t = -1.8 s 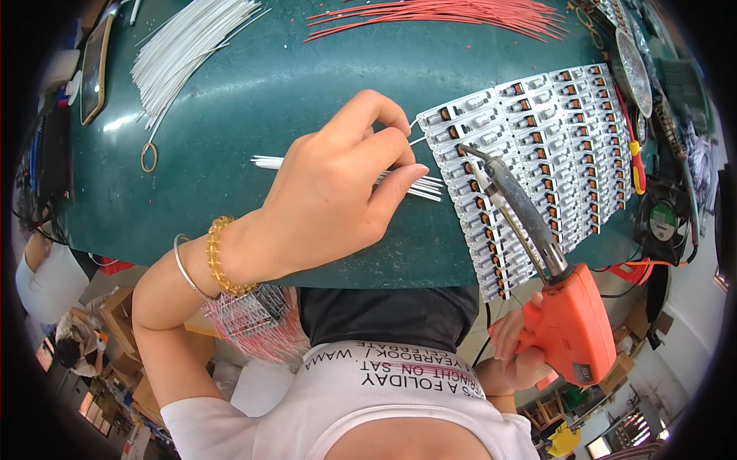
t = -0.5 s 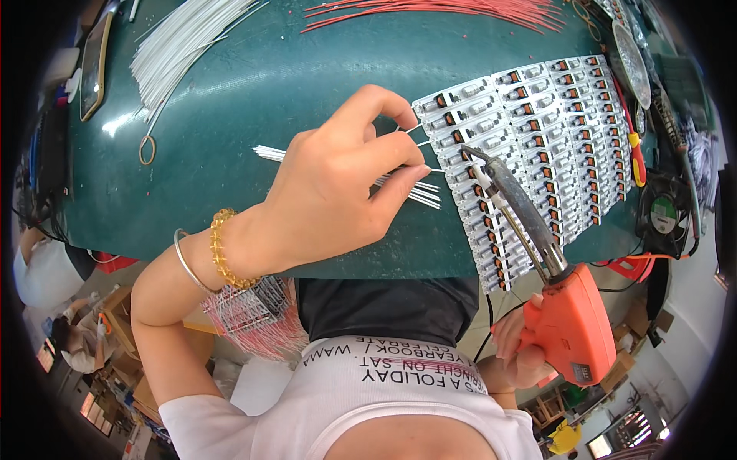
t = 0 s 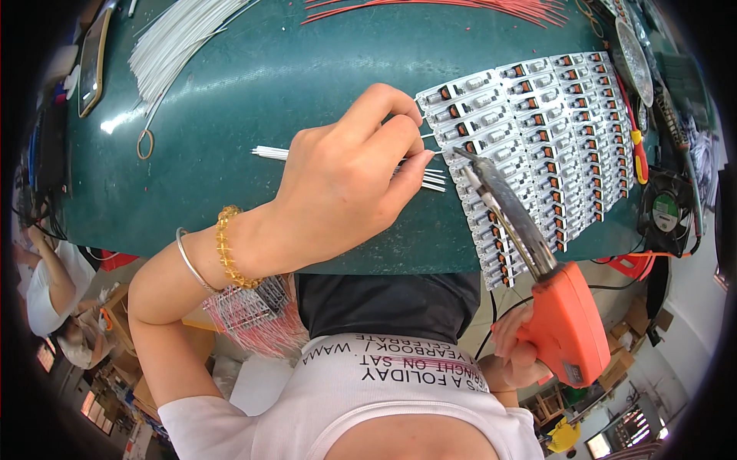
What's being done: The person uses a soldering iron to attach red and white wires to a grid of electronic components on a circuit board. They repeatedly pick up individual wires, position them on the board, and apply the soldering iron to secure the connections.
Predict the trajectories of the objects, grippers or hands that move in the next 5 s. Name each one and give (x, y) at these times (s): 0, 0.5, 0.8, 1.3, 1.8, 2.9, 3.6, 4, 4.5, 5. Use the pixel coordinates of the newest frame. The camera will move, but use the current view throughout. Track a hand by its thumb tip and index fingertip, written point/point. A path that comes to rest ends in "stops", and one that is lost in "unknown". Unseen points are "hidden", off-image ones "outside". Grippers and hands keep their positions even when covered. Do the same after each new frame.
orange soldering gun: (553, 283) (563, 296) (552, 295) (557, 296) (557, 306) (554, 313) (541, 308) (553, 309) stops
small bunch of white wires: (349, 166) (357, 167) (359, 182) (361, 184) (370, 199) (374, 205) (370, 209) (377, 204) stops
left hand: (409, 156)/(403, 152) (410, 164)/(406, 161) (414, 171)/(409, 171) (414, 173)/(408, 172) (418, 188)/(416, 186) (421, 201)/(424, 193) (419, 201)/(417, 198) (424, 200)/(429, 197) (432, 213)/(443, 207) (420, 204)/(426, 202)
right hand: (515, 355)/(539, 298) (526, 365)/(540, 296) (509, 357)/(531, 299) (518, 364)/(531, 298) (516, 369)/(532, 303) (520, 373)/(524, 312) (506, 366)/(499, 332) (522, 370)/(530, 304) stops

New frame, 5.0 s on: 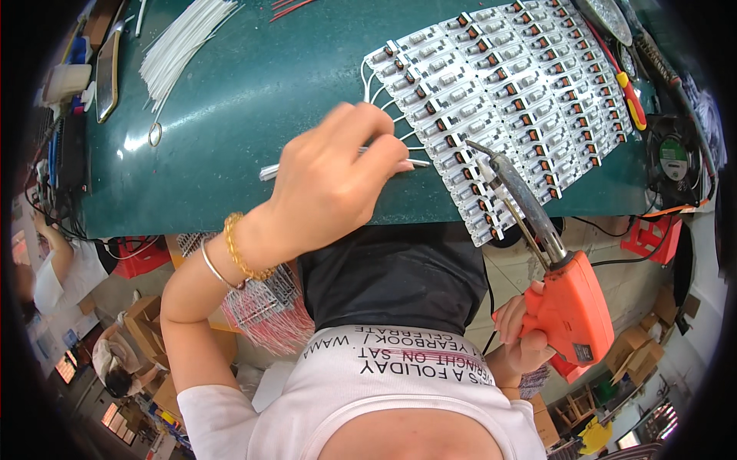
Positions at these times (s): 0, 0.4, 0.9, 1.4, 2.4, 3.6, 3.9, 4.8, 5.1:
orange soldering gun: (563, 274) (548, 299) (546, 306) (556, 313) (547, 318) (537, 316) (547, 322) (586, 268) (583, 278)
small bunch of white wires: (346, 163) (361, 197) (364, 202) (369, 212) (373, 216) (373, 220) (367, 203) (345, 145) (345, 145)
small bunch of white wires: hidden hidden hidden hidden hidden hidden hidden (186, 34) (188, 7)
left hand: (391, 160)/(391, 152) (411, 176)/(405, 178) (413, 173)/(410, 179) (414, 192)/(410, 190) (420, 203)/(418, 200) (424, 209)/(424, 207) unknown
right hand: (534, 347)/(535, 270) (492, 347)/(503, 332) (495, 354)/(513, 321) (500, 372)/(523, 305) (494, 359)/(504, 329) (492, 358)/(496, 342) (497, 370)/(514, 327) (556, 331)/(558, 270) (551, 338)/(555, 276)

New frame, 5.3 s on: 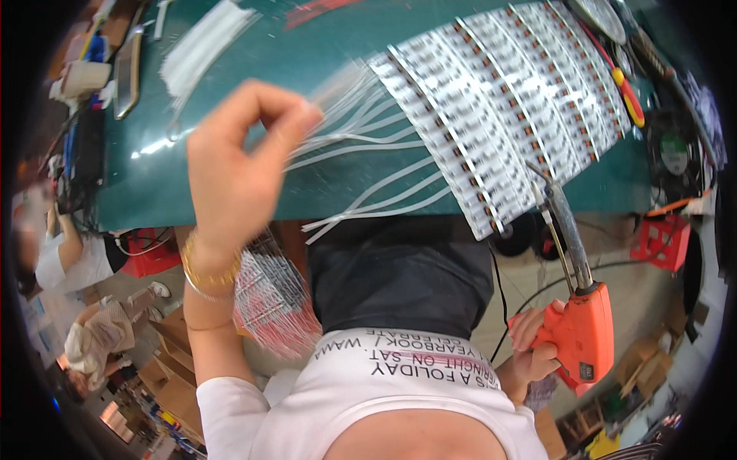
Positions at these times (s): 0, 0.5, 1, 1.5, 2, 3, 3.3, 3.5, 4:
orange soldering gun: (583, 301) (540, 325) (544, 325) (557, 332) (543, 331) (544, 334) (543, 340) stops
small bunch of white wires: (317, 106) (406, 233) (405, 232) (420, 235) (415, 243) (416, 243) (423, 253) stops
left hand: (309, 113)/(300, 109) (413, 226)/(404, 231) (413, 224)/(407, 227) (416, 235)/(407, 240) (417, 244)/(410, 246) (417, 243)/(409, 249) (426, 250)/(421, 250) stops
right hand: (547, 358)/(556, 293) (493, 360)/(504, 346) (499, 358)/(499, 345) (523, 398)/(536, 330) (496, 360)/(498, 348) (492, 361)/(503, 348) (495, 388)/(513, 342) (497, 366)/(499, 354) (491, 384)/(503, 363)

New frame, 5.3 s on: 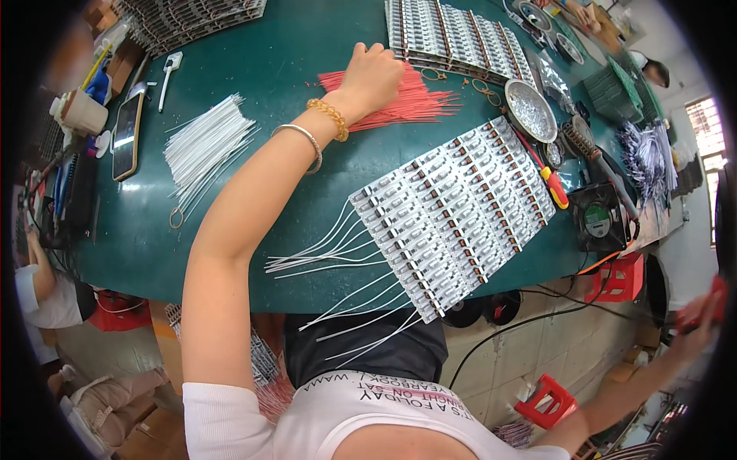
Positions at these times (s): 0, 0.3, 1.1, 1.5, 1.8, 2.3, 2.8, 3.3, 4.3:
orange soldering gun: hidden (645, 303) (465, 297) (473, 312) (466, 298) (482, 300) (475, 315) (480, 316) (485, 327)
small bunch of red wires: (385, 83) (377, 80) (317, 230) (317, 232) (318, 232) (319, 231) (319, 241) (320, 241) hidden
left hand: (395, 82)/(387, 77) (396, 77)/(384, 78) (341, 224)/(330, 226) (339, 225)/(328, 229) (339, 224)/(328, 228) (339, 228)/(332, 229) (346, 235)/(334, 241) (345, 235)/(333, 241) unknown

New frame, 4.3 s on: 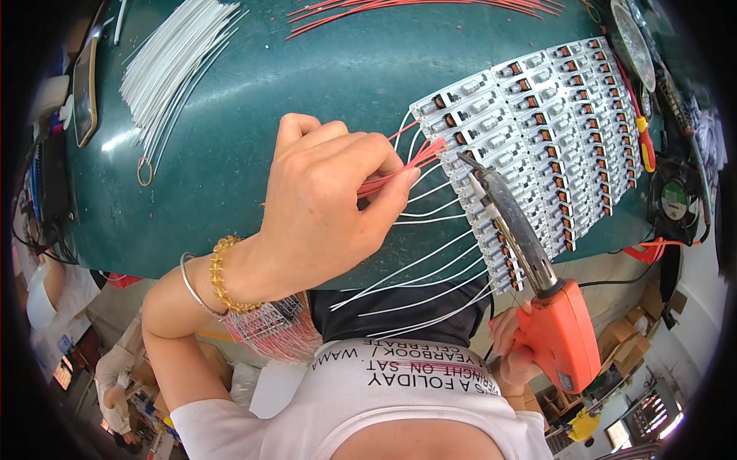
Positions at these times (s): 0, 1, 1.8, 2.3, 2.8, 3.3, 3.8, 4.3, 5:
orange soldering gun: (550, 296) (545, 295) (554, 304) (538, 306) (551, 311) (537, 314) (538, 313) (535, 312) (548, 330)
small bunch of red wires: hidden (366, 198) (371, 193) (373, 211) (375, 210) (379, 219) (379, 221) (380, 221) (396, 248)
right hand: (494, 344)/(497, 324) (504, 360)/(507, 306) (515, 373)/(519, 294) (487, 350)/(490, 346) (498, 362)/(519, 312) (489, 349)/(491, 352) (488, 351)/(492, 353) (487, 349)/(489, 351) (521, 386)/(524, 320)

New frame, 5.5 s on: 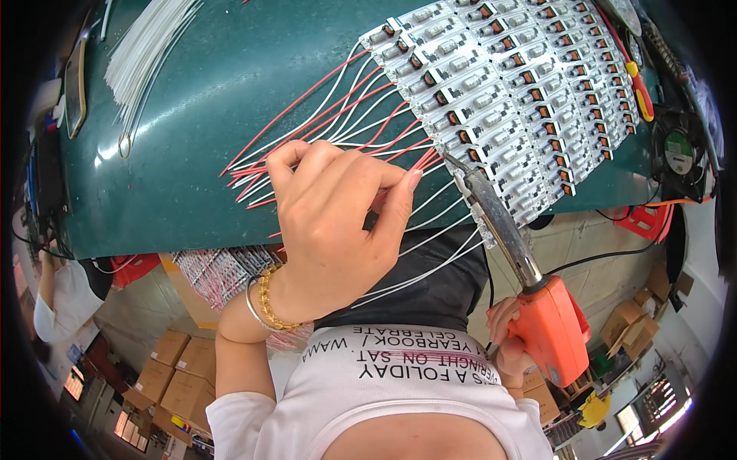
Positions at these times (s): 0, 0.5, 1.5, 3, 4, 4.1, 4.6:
orange soldering gun: (537, 290) (550, 297) (544, 297) (543, 311) (563, 253) (563, 253) (575, 266)
small bunch of red wires: (357, 195) (357, 196) (367, 209) (387, 233) (325, 151) stops
left hand: (401, 178)/(394, 189) (407, 173)/(397, 181) (409, 191)/(403, 191) (428, 219)/(434, 221) outside outside outside
right hand: (489, 334)/(495, 333) (500, 356)/(517, 297) (493, 339)/(499, 330) (502, 347)/(496, 341) (541, 314)/(544, 253) (539, 318)/(544, 253) (548, 326)/(551, 264)

